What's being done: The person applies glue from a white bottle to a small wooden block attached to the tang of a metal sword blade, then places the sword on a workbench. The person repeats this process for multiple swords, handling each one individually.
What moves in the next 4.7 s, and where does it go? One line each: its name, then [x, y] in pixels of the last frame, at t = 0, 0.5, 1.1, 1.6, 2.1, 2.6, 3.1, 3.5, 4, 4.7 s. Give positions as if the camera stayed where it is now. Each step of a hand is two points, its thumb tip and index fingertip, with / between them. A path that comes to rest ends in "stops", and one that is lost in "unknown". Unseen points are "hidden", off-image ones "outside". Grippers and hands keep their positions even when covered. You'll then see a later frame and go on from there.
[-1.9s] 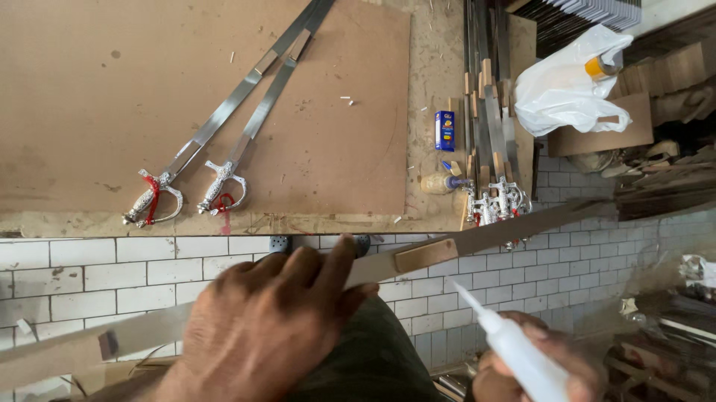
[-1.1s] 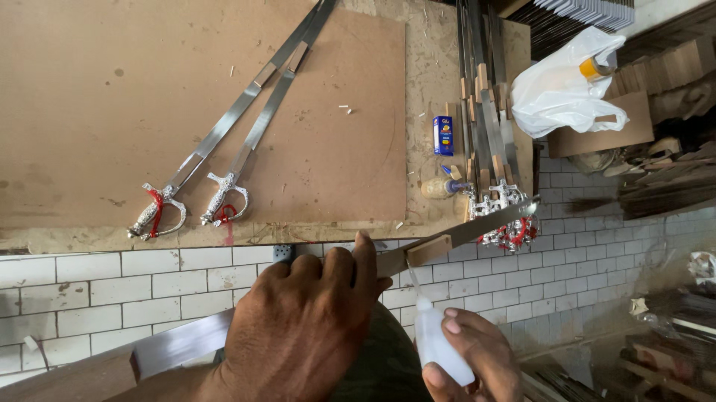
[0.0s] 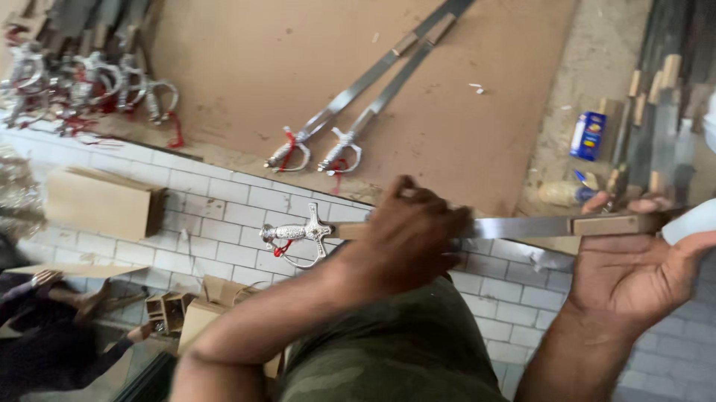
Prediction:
white glue bottle: [694, 223] [702, 257] outside [644, 345] [672, 353] [674, 324] [645, 340] outside outside [630, 349]
sword with silver hilt and red tassel: [487, 228] [576, 258] outside outside outside [673, 146] outside outside [715, 216] [714, 278]
left hand: [457, 258]/[458, 217] [415, 285]/[420, 268] [456, 264]/[461, 244] [464, 266]/[467, 244] [457, 262]/[468, 241] [469, 254]/[486, 265] [484, 280]/[513, 284] [480, 288]/[504, 297] [480, 315]/[480, 304] [489, 368]/[501, 333]
right hand: [703, 243]/[672, 216] outside outside [612, 362]/[666, 324] [654, 383]/[703, 334] [677, 351]/outside [636, 358]/outside [698, 359]/outside outside [633, 364]/[710, 294]

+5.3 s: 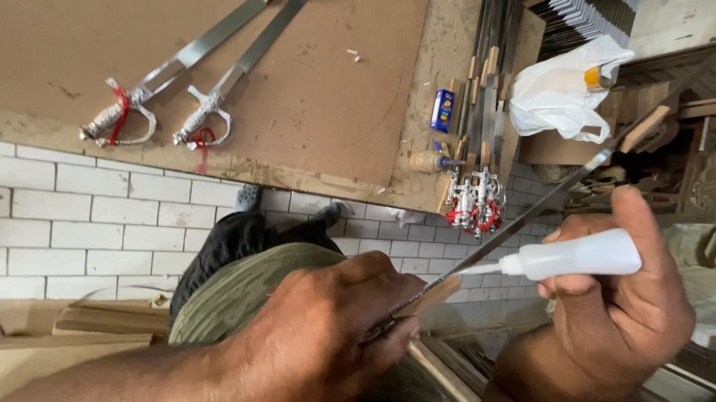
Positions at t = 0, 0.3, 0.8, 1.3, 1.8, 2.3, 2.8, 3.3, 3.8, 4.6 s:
white glue bottle: [571, 257] [571, 291] [449, 312] [455, 294] [521, 244] [610, 302] [640, 332] [643, 346] [658, 297] [612, 285]
sword with silver hilt and red tassel: [531, 214] [494, 116] [435, 85] [430, 78] [330, 57] [322, 51] stops
sword with silver hilt and red tassel: hidden hidden hidden hidden hidden hidden hidden [589, 141] [629, 140] [664, 204]
left hand: [405, 329]/[417, 289] [405, 299]/[410, 223] [420, 287]/[417, 181] [418, 252]/[414, 154] [352, 124]/[343, 86] [449, 156]/[446, 140] [553, 188]/[555, 162] [563, 190]/[561, 182] [568, 232]/[565, 217] [504, 283]/[512, 257]
right hand: [571, 270]/[629, 208] [555, 312]/[605, 284] [488, 316]/[467, 287] [472, 293]/[487, 264] [523, 255]/[541, 241] [614, 309]/[618, 302] [639, 335]/[648, 331] [646, 353]/[650, 348] [662, 304]/[662, 299] [636, 297]/[670, 252]

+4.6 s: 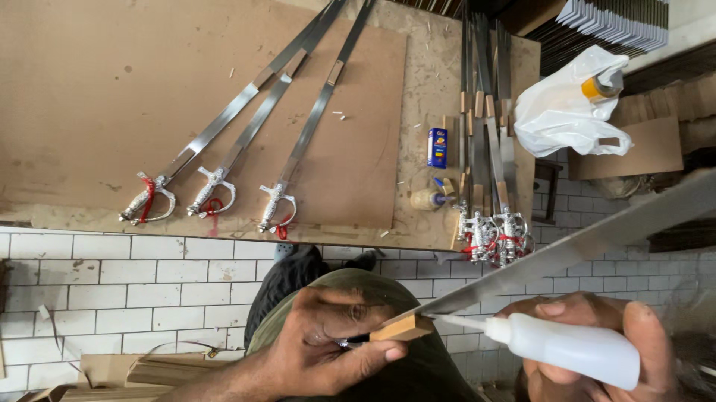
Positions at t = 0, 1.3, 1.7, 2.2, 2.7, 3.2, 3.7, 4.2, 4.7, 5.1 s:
white glue bottle: [565, 347] [469, 334] [402, 337] [418, 347] [430, 339] [480, 342] [483, 345] [406, 341] [438, 314] [429, 298]
sword with silver hilt and red tassel: [571, 251] [398, 191] [401, 228] [393, 240] [390, 239] [362, 206] [366, 217] [361, 237] [353, 227] [358, 223]
left hand: [399, 355]/[411, 323] [279, 282]/[293, 316] [287, 298]/[314, 323] [289, 304]/[311, 330] [284, 306]/[303, 335] [255, 345]/[272, 317] [248, 356]/[259, 318] [258, 368]/[266, 335] [250, 367]/[262, 332] [252, 358]/[268, 322]
right hand: [591, 363]/[633, 302] [461, 360]/[529, 291] [393, 365]/[465, 290] [403, 370]/[471, 305] [424, 351]/[486, 307] [471, 364]/[525, 305] [484, 374]/[531, 318] [406, 365]/[456, 303] [432, 324]/[493, 284] [424, 307]/[483, 266]

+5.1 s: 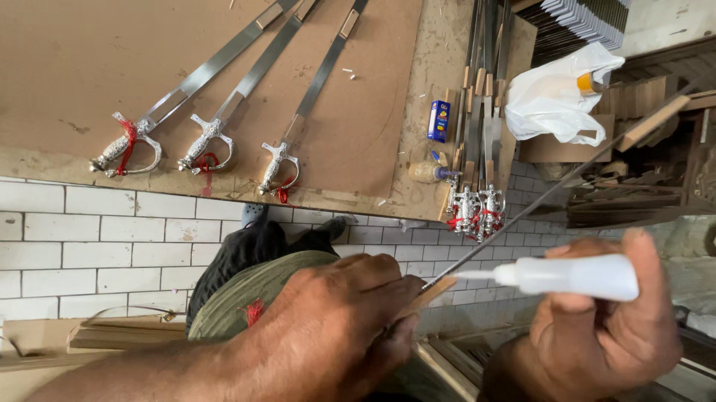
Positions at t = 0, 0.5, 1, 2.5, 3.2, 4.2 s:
white glue bottle: [568, 276] [560, 329] [464, 342] [551, 302] [529, 301] [573, 324]
sword with silver hilt and red tassel: [537, 205] [487, 110] [478, 112] [324, 182] [346, 229] [325, 236]
left hand: [405, 331]/[416, 297] [435, 311]/[435, 216] [432, 315]/[434, 220] [375, 195]/[349, 187] [383, 245]/[363, 225] [357, 261]/[327, 228]
right hand: [574, 285]/[627, 250] [585, 337]/[613, 307] [509, 357]/[479, 317] [559, 318]/[552, 294] [525, 312]/[570, 294] [577, 330]/[613, 320]

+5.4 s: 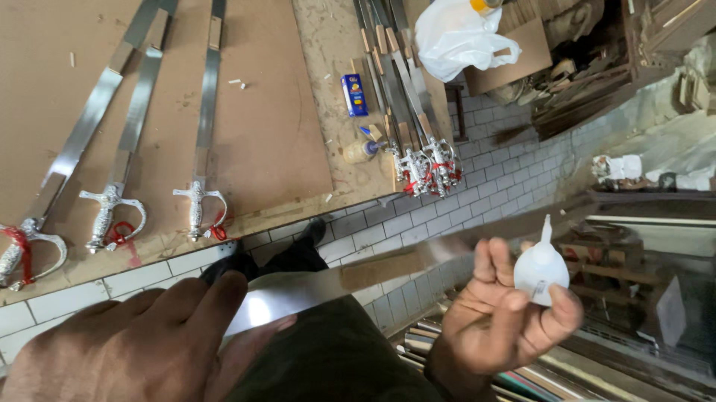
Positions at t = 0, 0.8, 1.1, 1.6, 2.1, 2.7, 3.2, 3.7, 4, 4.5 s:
white glue bottle: [541, 270] [460, 279] [439, 281] [440, 282] [420, 282] [398, 281] [470, 293] [431, 320] [422, 343] [421, 342]
sword with silver hilt and red tassel: [241, 313] [214, 344] [211, 346] [213, 344] [232, 346] [257, 340] [245, 345] [221, 367] [208, 362] [205, 359]
left hand: [257, 327]/[224, 273] [212, 352]/[184, 307] [201, 359]/[176, 313] [209, 353]/[183, 312] [246, 365]/[201, 362] [317, 329]/[289, 332] [304, 325]/[280, 328] [278, 350]/[259, 364] [262, 348]/[254, 355] [260, 343]/[251, 357]
right hand: [521, 289]/[571, 283] [386, 312]/[451, 270] [377, 310]/[428, 276] [377, 311]/[426, 277] [368, 313]/[399, 281] [361, 316]/[379, 284] [448, 319]/[454, 285] [417, 332]/[451, 307] [413, 343]/[439, 322] [430, 355]/[442, 312]

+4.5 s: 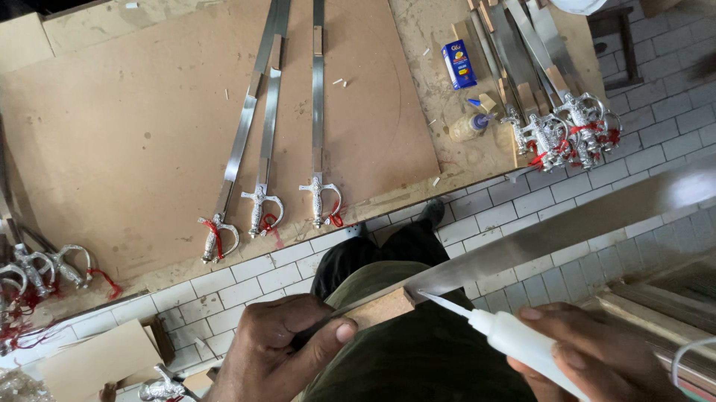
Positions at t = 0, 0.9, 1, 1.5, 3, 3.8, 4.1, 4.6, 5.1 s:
white glue bottle: [530, 349] [499, 324] [498, 326] [562, 310] [404, 310] [599, 268] [702, 272] outside outside
sword with silver hilt and red tassel: [304, 334] [294, 348] [299, 346] [303, 337] [291, 335] [281, 128] [306, 88] [392, 77] [392, 77]
left hand: [347, 327]/[345, 338] [378, 298]/[355, 353] [381, 299]/[362, 346] [370, 294]/[356, 342] [334, 269]/[348, 285] [297, 114]/[298, 97] [306, 81]/[296, 71] [606, 114]/[600, 91] [542, 133]/[561, 96]
right hand: [544, 366]/[561, 317] [508, 330]/[546, 290] [506, 327]/[540, 294] [560, 306]/[629, 282] [413, 329]/[387, 335] [597, 281]/[628, 253] [703, 285]/outside outside outside

